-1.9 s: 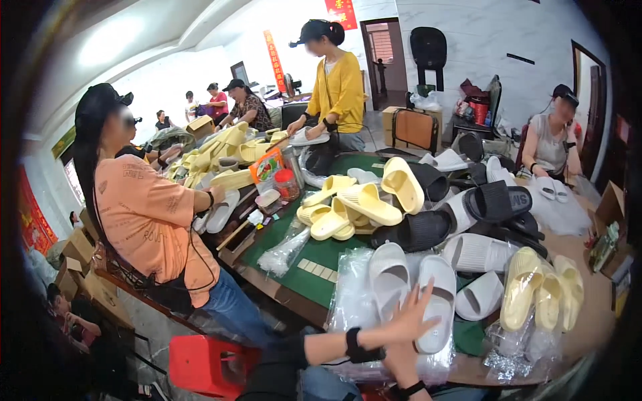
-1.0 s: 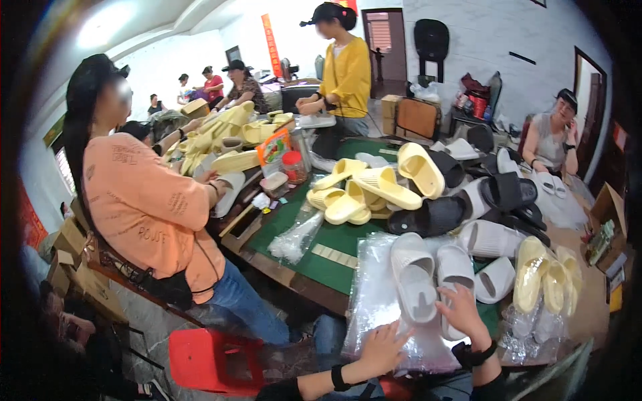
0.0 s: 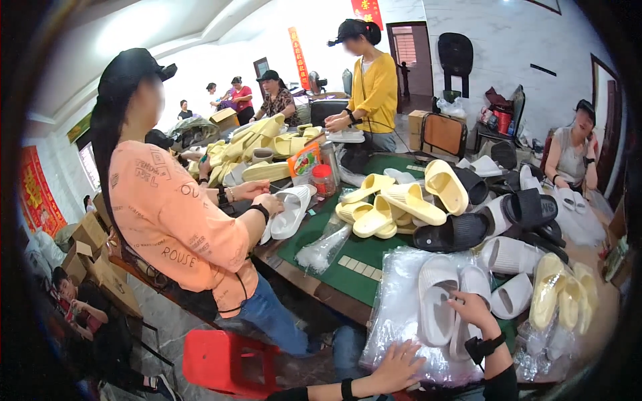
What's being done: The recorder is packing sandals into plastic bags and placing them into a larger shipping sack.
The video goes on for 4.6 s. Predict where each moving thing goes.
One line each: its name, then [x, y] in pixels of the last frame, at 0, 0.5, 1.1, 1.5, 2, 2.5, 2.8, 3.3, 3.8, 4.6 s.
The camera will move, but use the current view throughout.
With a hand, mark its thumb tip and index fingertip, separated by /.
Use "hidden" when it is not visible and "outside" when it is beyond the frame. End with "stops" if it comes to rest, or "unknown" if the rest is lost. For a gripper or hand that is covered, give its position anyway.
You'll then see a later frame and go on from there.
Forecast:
pair of light gray sandals: [454, 301] [456, 297] [495, 330] outside outside [459, 382] [472, 371] [460, 349] [457, 340] [464, 337]
clear plastic bag: [413, 316] [413, 316] [413, 316] [413, 316] [426, 315] [426, 318] [423, 327] [433, 330] [440, 339] [441, 347]
left hand: [417, 378]/[426, 356] [411, 378]/[423, 363] [410, 372]/[420, 359] [413, 367]/[420, 354] [421, 356]/[428, 348] [419, 354]/[430, 338] [429, 366]/[437, 352] [434, 383]/[451, 369] [422, 301]/[412, 260] [425, 353]/[412, 324]
right hand: [449, 303]/[455, 294] [437, 305]/[445, 290] [488, 369]/[496, 345] outside outside outside/[458, 398] [444, 400]/[454, 393] [431, 368]/[435, 361] [440, 360]/[449, 351] [437, 356]/[449, 350]

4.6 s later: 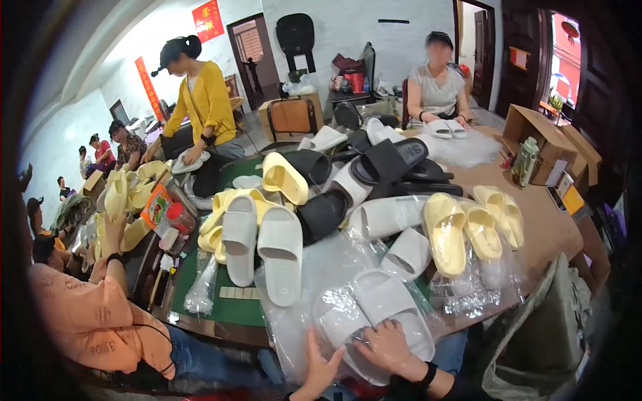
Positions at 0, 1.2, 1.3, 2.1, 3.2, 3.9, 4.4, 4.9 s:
pair of light gray sandals: [371, 319] [357, 302] [357, 301] [367, 306] [423, 187] [481, 206] stops
clear plastic bag: [371, 321] [361, 310] [362, 309] [374, 313] [428, 189] [483, 221] stops
left hand: [341, 348]/[311, 328] [346, 360]/[346, 343] [348, 361]/[348, 342] [376, 358]/[385, 341] [350, 348]/[350, 331] [350, 351]/[349, 336] [342, 352]/[341, 338] outside
right hand: [356, 346]/[366, 334] [347, 324]/[360, 302] [347, 321]/[360, 298] [431, 368]/[449, 332] [492, 208]/[496, 195] [485, 238]/[488, 226] [353, 333]/[355, 313] [347, 343]/[354, 335]

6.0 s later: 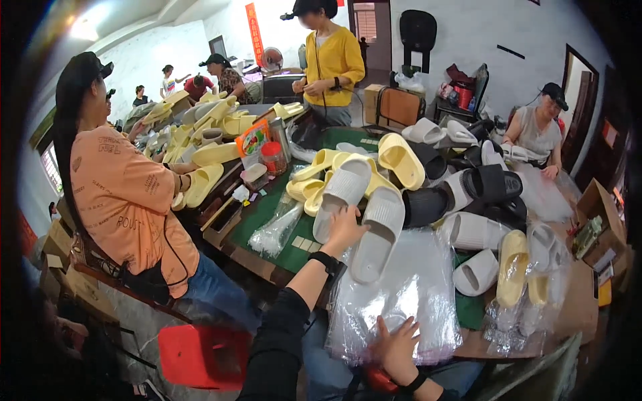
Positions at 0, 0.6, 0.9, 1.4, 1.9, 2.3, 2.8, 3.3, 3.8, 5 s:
pair of light gray sandals: [360, 218] [401, 236] [406, 275] [383, 272] stops
left hand: [365, 226]/[358, 217] [380, 220]/[385, 199] [400, 261]/[407, 243] [409, 326]/[418, 299] [355, 339]/[328, 328] [350, 332]/[353, 326] [349, 327]/[354, 325] [335, 316]/[326, 310] [381, 354]/[383, 340] [376, 390]/[382, 379]
right hand: [369, 346]/[380, 319] [366, 345]/[378, 318] [368, 344]/[385, 327] [382, 333]/[395, 319] [376, 344]/[389, 328] [387, 348]/[395, 331] [390, 345]/[398, 330] [371, 399]/[358, 372] outside unknown

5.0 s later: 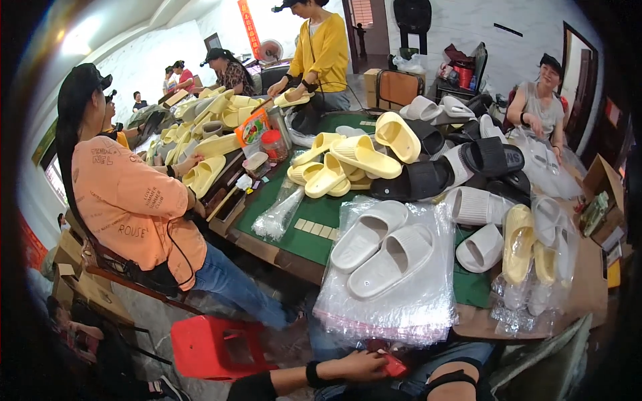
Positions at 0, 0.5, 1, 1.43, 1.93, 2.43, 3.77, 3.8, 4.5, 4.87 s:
pair of light gray sandals: [555, 231] [555, 231] [555, 231] [555, 231] [555, 231] [555, 231] [555, 231] [555, 231] [547, 251] [554, 257]
clear plastic bag: [554, 244] [554, 244] [554, 244] [554, 244] [554, 244] [554, 244] [554, 244] [554, 244] [541, 264] [549, 268]
bagged pair of yellow sandals: [527, 248] [527, 248] [527, 248] [527, 248] [527, 248] [527, 248] [527, 248] [527, 248] [515, 241] [518, 245]
left hand: [382, 373]/[388, 362] [348, 361]/[353, 349] [354, 358]/[355, 348] [354, 357]/[355, 346] [346, 353]/[352, 352] [354, 364]/[365, 359] [399, 369]/[405, 364] [419, 364]/[426, 359] [498, 284]/[496, 282] [519, 293]/[523, 291]

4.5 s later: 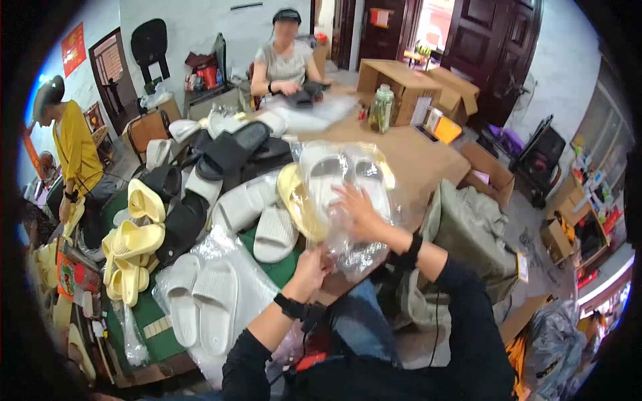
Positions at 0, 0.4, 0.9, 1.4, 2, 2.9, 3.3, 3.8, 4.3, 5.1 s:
pair of light gray sandals: [346, 185] [360, 182] hidden hidden hidden hidden hidden hidden hidden hidden
clear plastic bag: [348, 200] [363, 194] hidden hidden hidden hidden hidden hidden hidden hidden
bagged pair of yellow sandals: [306, 204] [309, 206] [406, 159] [443, 261] [452, 267] hidden hidden hidden hidden hidden
bagged pair of small yellow sandals: [382, 170] [382, 170] [382, 170] [382, 170] [382, 170] [382, 170] [382, 170] [382, 170] [360, 150] [389, 166]
bagged pair of gray sandals: [357, 226] [357, 226] [357, 226] [357, 226] [357, 226] [357, 226] [357, 226] [357, 226] [357, 226] [366, 185]
large gray-green woven sack: [463, 251] [463, 251] [463, 251] [449, 272] [444, 250] [435, 239] [427, 264] [438, 265] [445, 253] [464, 267]
left hand: [322, 245]/[321, 244] [344, 241]/[349, 234] [404, 315]/[408, 296] [401, 320]/[405, 294] [412, 310]/[400, 302] [413, 305]/[401, 304] [400, 311]/[395, 314] [407, 320]/[395, 313] [392, 315]/[390, 314] [389, 320]/[387, 313]
right hand: [338, 225]/[330, 207] [352, 230]/[340, 203] [451, 200]/[463, 179] [495, 304]/[497, 286] [475, 274]/[471, 265] [444, 259]/[442, 250] [412, 276]/[413, 272] [414, 276]/[423, 275] [376, 155]/[376, 148] [394, 214]/[403, 202]

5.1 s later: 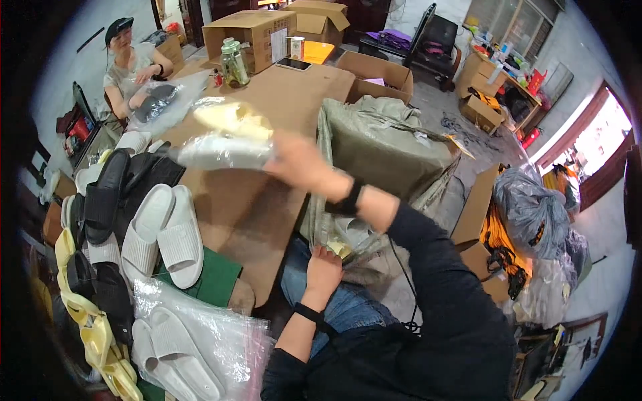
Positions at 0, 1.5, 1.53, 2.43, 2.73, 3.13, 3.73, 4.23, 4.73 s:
large gray-green woven sack: [379, 185] [331, 227] stops
left hand: [341, 270]/[333, 264] [344, 303]/[344, 283] [342, 314]/[344, 293] unknown
right hand: [271, 166]/[274, 148] [303, 249]/[298, 241] [297, 256]/[291, 249] [229, 385]/[219, 382] [222, 378]/[213, 374] [229, 366]/[219, 362] [228, 356]/[223, 350] [227, 359]/[223, 350] [209, 360]/[204, 331]

